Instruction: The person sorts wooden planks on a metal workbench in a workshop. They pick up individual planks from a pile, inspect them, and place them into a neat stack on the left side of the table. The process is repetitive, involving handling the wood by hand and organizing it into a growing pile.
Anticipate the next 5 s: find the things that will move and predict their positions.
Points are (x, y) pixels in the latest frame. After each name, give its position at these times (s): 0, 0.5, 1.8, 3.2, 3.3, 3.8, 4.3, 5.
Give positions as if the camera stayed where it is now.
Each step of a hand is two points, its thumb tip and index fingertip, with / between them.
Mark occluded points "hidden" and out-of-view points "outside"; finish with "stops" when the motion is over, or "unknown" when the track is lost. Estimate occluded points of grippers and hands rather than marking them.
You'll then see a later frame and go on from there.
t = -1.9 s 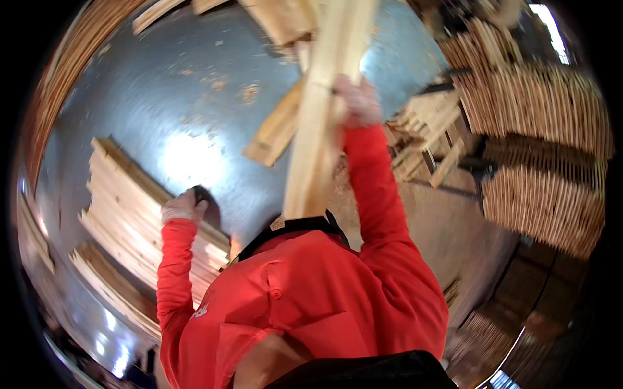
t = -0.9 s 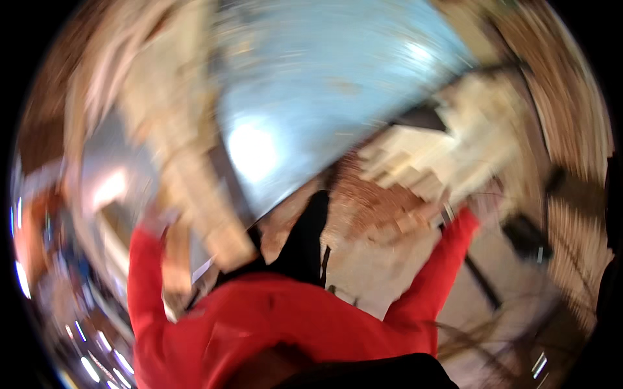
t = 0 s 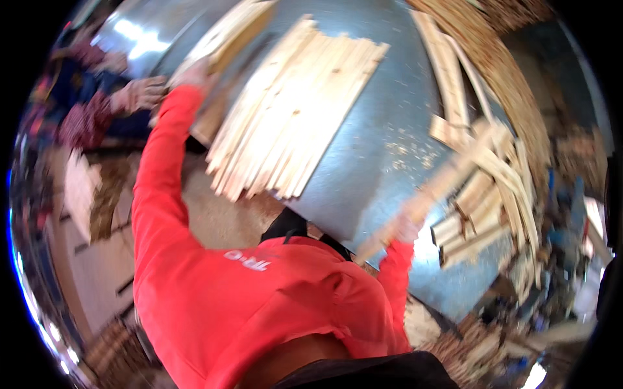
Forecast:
tan wooden plank: (216, 51) (229, 62) hidden hidden hidden hidden hidden hidden
pale wooden plank: (433, 190) (375, 114) (403, 140) (350, 92) stops
knotty wooden plank: (467, 146) (467, 146) (433, 147) (338, 103) stops
pale wooden plank: (471, 73) (471, 73) (471, 73) (458, 90) (457, 107) (458, 133) (440, 150) (422, 124)
pale wooden plank: hidden hidden hidden (434, 92) (434, 92) (443, 130) (430, 116) (380, 140)
knotty wooden plank: hidden hidden hidden (497, 174) (497, 174) (497, 174) (497, 174) (459, 112)
left hand: (217, 72)/(210, 61) (356, 192)/(344, 153) (389, 177)/(373, 170) (298, 168)/(294, 136) (294, 164)/(291, 130) (382, 177)/(382, 173) (383, 170)/(376, 174) (378, 164)/(361, 148)
right hand: (403, 206)/(420, 196) (366, 142)/(372, 139) (438, 163)/(442, 129) (445, 131)/(465, 120) (442, 147)/(451, 141) (431, 151)/(423, 147) (419, 121)/(422, 125) (437, 120)/(469, 130)

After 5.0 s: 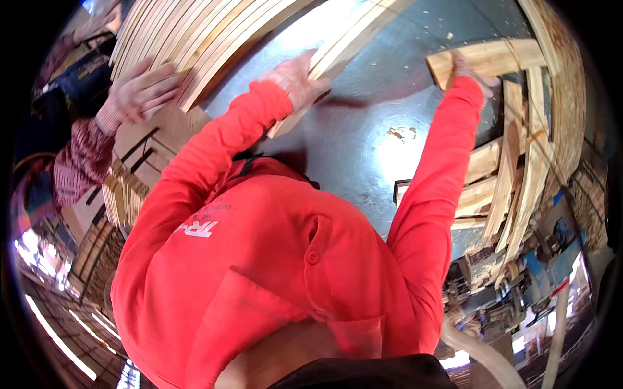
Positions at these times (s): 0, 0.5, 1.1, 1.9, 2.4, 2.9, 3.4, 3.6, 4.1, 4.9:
pale wooden plank: (336, 47) (358, 44) (317, 22) (302, 6) outside (288, 2) (232, 27) (204, 3) outside outside
pale wooden plank: (347, 52) (368, 51) (332, 28) (312, 7) outside outside (265, 28) (265, 28) (265, 28) (278, 1)
knotty wooden plank: (489, 58) (514, 126) (514, 126) (403, 34) outside outside (284, 37) (284, 37) (284, 37) (296, 12)
pale wooden plank: hidden (466, 15) (439, 13) (325, 11) outside (306, 1) (273, 32) (273, 32) (273, 32) (287, 6)
long pale wooden plank: hidden hidden (534, 51) (534, 51) hidden outside outside (217, 9) outside outside
knotty wooden plank: hidden hidden hidden hidden hidden (453, 62) (453, 62) (453, 62) (439, 34) (306, 19)
tan wooden plank: hidden hidden hidden hidden hidden hidden (452, 71) (452, 71) (452, 71) (344, 31)
left hand: (332, 83)/(318, 57) (337, 98)/(323, 51) (288, 76)/(283, 45) (298, 60)/(264, 16) (285, 66)/(252, 15) (283, 69)/(258, 24) (198, 22)/(214, 13) (191, 18)/(204, 12) (160, 29)/(151, 13) (266, 63)/(236, 15)
right hand: (452, 51)/(495, 88) (320, 137)/(324, 122) (438, 19)/(449, 29) (351, 62)/(385, 50) unknown

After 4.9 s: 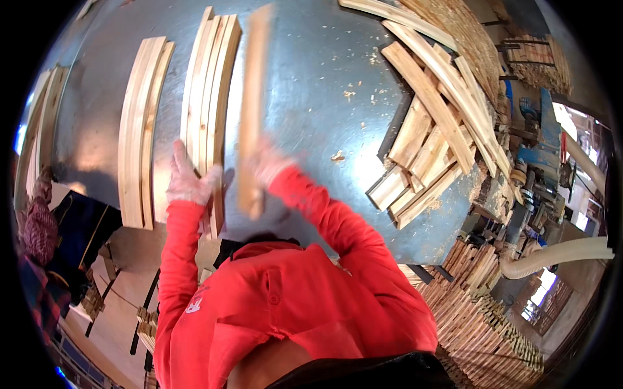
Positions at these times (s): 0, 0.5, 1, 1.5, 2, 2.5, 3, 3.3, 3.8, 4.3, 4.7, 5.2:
pale wooden plank: (197, 117) (174, 107) (164, 135) (164, 135) (164, 135) (164, 135) (164, 135) (164, 135) (164, 135) (164, 135) hidden hidden
knotty wooden plank: (213, 119) (191, 110) (182, 136) (182, 136) (182, 136) (182, 136) (182, 136) (182, 136) (182, 136) (182, 136) hidden hidden
pale wooden plank: (205, 118) (183, 109) (173, 135) (173, 135) (173, 135) (173, 135) (173, 135) (173, 135) (173, 135) (173, 135) hidden hidden
knotty wooden plank: (224, 119) (198, 116) (194, 137) (194, 137) (194, 137) (194, 137) (194, 137) (194, 137) (194, 137) (194, 137) hidden hidden
tan wooden plank: (254, 112) (211, 113) (218, 138) (218, 138) (218, 138) (218, 138) (218, 138) (218, 138) (218, 138) (217, 123) (125, 186) hidden
wide wooden plank: (443, 78) (391, 27) (290, 87) (249, 102) (265, 96) (265, 93) (289, 109) (278, 115) (283, 118) (279, 135) (200, 141) (163, 171)
long pale wooden plank: (401, 19) (401, 19) (401, 19) (382, 1) (347, 62) (276, 90) (300, 108) (307, 115) (300, 113) (291, 133) (208, 142) (169, 172)
reddish wooden plank: hidden (448, 99) (448, 99) (448, 99) (448, 99) (334, 12) (316, 99) (319, 109) (309, 108) (301, 129) (214, 143) (175, 172)
left hand: (216, 169)/(174, 143) (194, 186)/(160, 159) (292, 141)/(294, 134) (258, 163)/(259, 152) (269, 139)/(258, 140) (281, 156)/(258, 132) (304, 174)/(286, 146) (284, 173)/(274, 147) (284, 182)/(268, 158) (222, 176)/(214, 148) (154, 165)/(153, 153) (113, 178)/(110, 167)
right hand: (252, 157)/(262, 134) (386, 49)/(405, 30) (376, 14)/(392, 3) (389, 13)/(397, 10) (359, 54)/(361, 58) (372, 41)/(390, 19) (309, 146)/(311, 140) (301, 148)/(308, 143) (289, 156)/(305, 139) (274, 164)/(290, 142) (196, 181)/(220, 139) (286, 137)/(315, 100)

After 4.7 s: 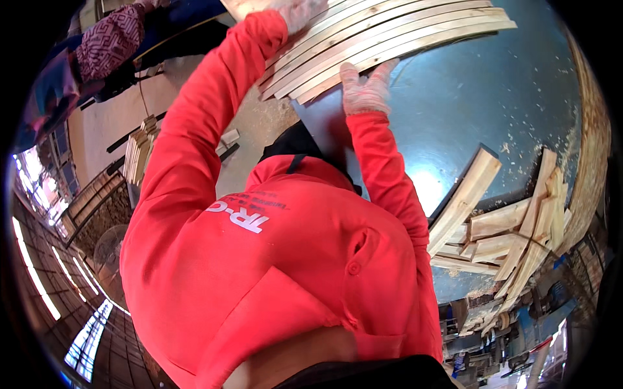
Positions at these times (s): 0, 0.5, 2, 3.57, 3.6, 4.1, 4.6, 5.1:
wide wooden plank: (380, 41) (314, 26) hidden hidden hidden hidden hidden hidden
long pale wooden plank: (385, 49) (319, 33) hidden hidden hidden hidden hidden hidden
reddish wooden plank: (389, 55) (325, 38) hidden hidden hidden hidden hidden hidden
pale wooden plank: (465, 199) (465, 199) (466, 122) (432, 33) (430, 31) (429, 60) (432, 77) (405, 67)
wide wooden plank: hidden hidden (469, 132) (427, 63) (426, 61) (429, 69) (432, 79) (409, 71)
tan wooden plank: hidden hidden hidden (580, 121) (578, 125) (539, 123) (488, 99) (470, 114)
left hand: (304, 14)/(312, 6) outside (450, 157)/(443, 145) (383, 112)/(380, 98) (383, 111)/(380, 96) (397, 117)/(393, 105) (414, 112)/(405, 101) (398, 89)/(382, 73)
right hand: (342, 66)/(395, 58) (442, 117)/(489, 122) (485, 145)/(496, 140) (583, 124)/(588, 126) (595, 139)/(600, 142) (527, 171)/(540, 174) (472, 93)/(511, 116) (468, 127)/(466, 106)

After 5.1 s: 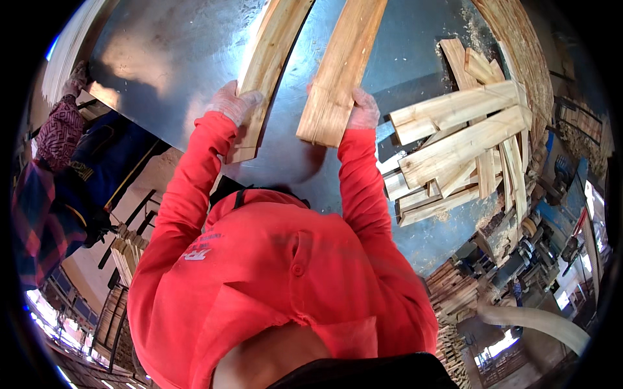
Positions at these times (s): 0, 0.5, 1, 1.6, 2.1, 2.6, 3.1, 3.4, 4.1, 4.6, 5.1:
pale wooden plank: (256, 73) (276, 57) (262, 61) (229, 36) stops
wide wooden plank: (270, 73) (284, 61) (269, 67) (230, 47) stops
tan wooden plank: (343, 68) (298, 69) (280, 71) (249, 45) (249, 45) (249, 45) (249, 45) (249, 45) hidden hidden hidden
pale wooden plank: (456, 109) (414, 83) (289, 73) (259, 47) (259, 47) (259, 47) (259, 47) (259, 47) hidden hidden hidden
pale wooden plank: (467, 146) (467, 146) (467, 146) (377, 56) (172, 5) (167, 35) stops
knotty wooden plank: hidden hidden (487, 84) (487, 84) (414, 20) (384, 51) (292, 20) (260, 38) (227, 59) (246, 34) (246, 34)
wide wooden plank: hidden hidden hidden hidden (500, 46) (500, 46) outside (392, 18) (250, 62) (266, 37) (266, 37)
knotty wooden plank: hidden hidden hidden hidden hidden hidden hidden (472, 96) (472, 96) (359, 126) (333, 119)
long pale wooden plank: hidden hidden hidden hidden hidden hidden hidden hidden hidden (529, 170) (498, 83)
left hand: (260, 95)/(247, 90) (287, 94)/(268, 78) (275, 106)/(239, 73) (243, 87)/(203, 42) (148, 61)/(138, 57) (302, 78)/(309, 61) (266, 96)/(265, 94) (227, 114)/(211, 90) (216, 100)/(194, 71) (216, 106)/(196, 70) (214, 109)/(193, 76)
right hand: (342, 81)/(337, 65) (380, 86)/(428, 91) (286, 105)/(315, 68) (422, 120)/(448, 82) (443, 58)/(460, 30) (386, 54)/(378, 52) (418, 5)/(452, 18) (379, 28)/(389, 15) (231, 136)/(239, 121) (288, 120)/(275, 86) (461, 98)/(482, 85)

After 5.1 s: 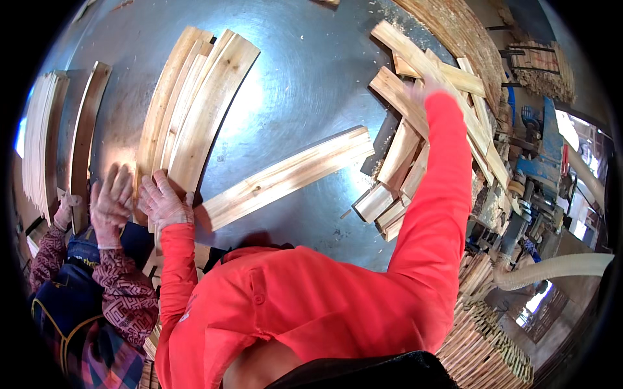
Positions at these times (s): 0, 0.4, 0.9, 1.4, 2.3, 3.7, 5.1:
streaked wooden plank: (287, 178) (308, 166) (262, 155) (270, 143) (230, 137) (160, 156) (160, 156)
knotty wooden plank: (290, 170) (294, 161) (263, 151) (273, 140) (242, 132) (168, 155) (168, 155)
tan wooden plank: (404, 102) (401, 67) (390, 43) (177, 151) stops
long pale wooden plank: (433, 73) (400, 53) (400, 53) (400, 53) (270, 101) hidden hidden
wide tan wooden plank: hidden hidden hidden hidden hidden (236, 101) (263, 83)
left hand: (185, 194)/(157, 171) (256, 209)/(244, 171) (238, 195)/(243, 189) (268, 161)/(255, 148) (239, 137)/(218, 134) (178, 188)/(140, 175) (162, 156)/(119, 143)
right hand: (405, 101)/(421, 79) (391, 97)/(412, 84) (399, 76)/(405, 56) (295, 97)/(329, 69) (264, 94)/(282, 95) (238, 48)/(240, 37) (338, 88)/(348, 75)

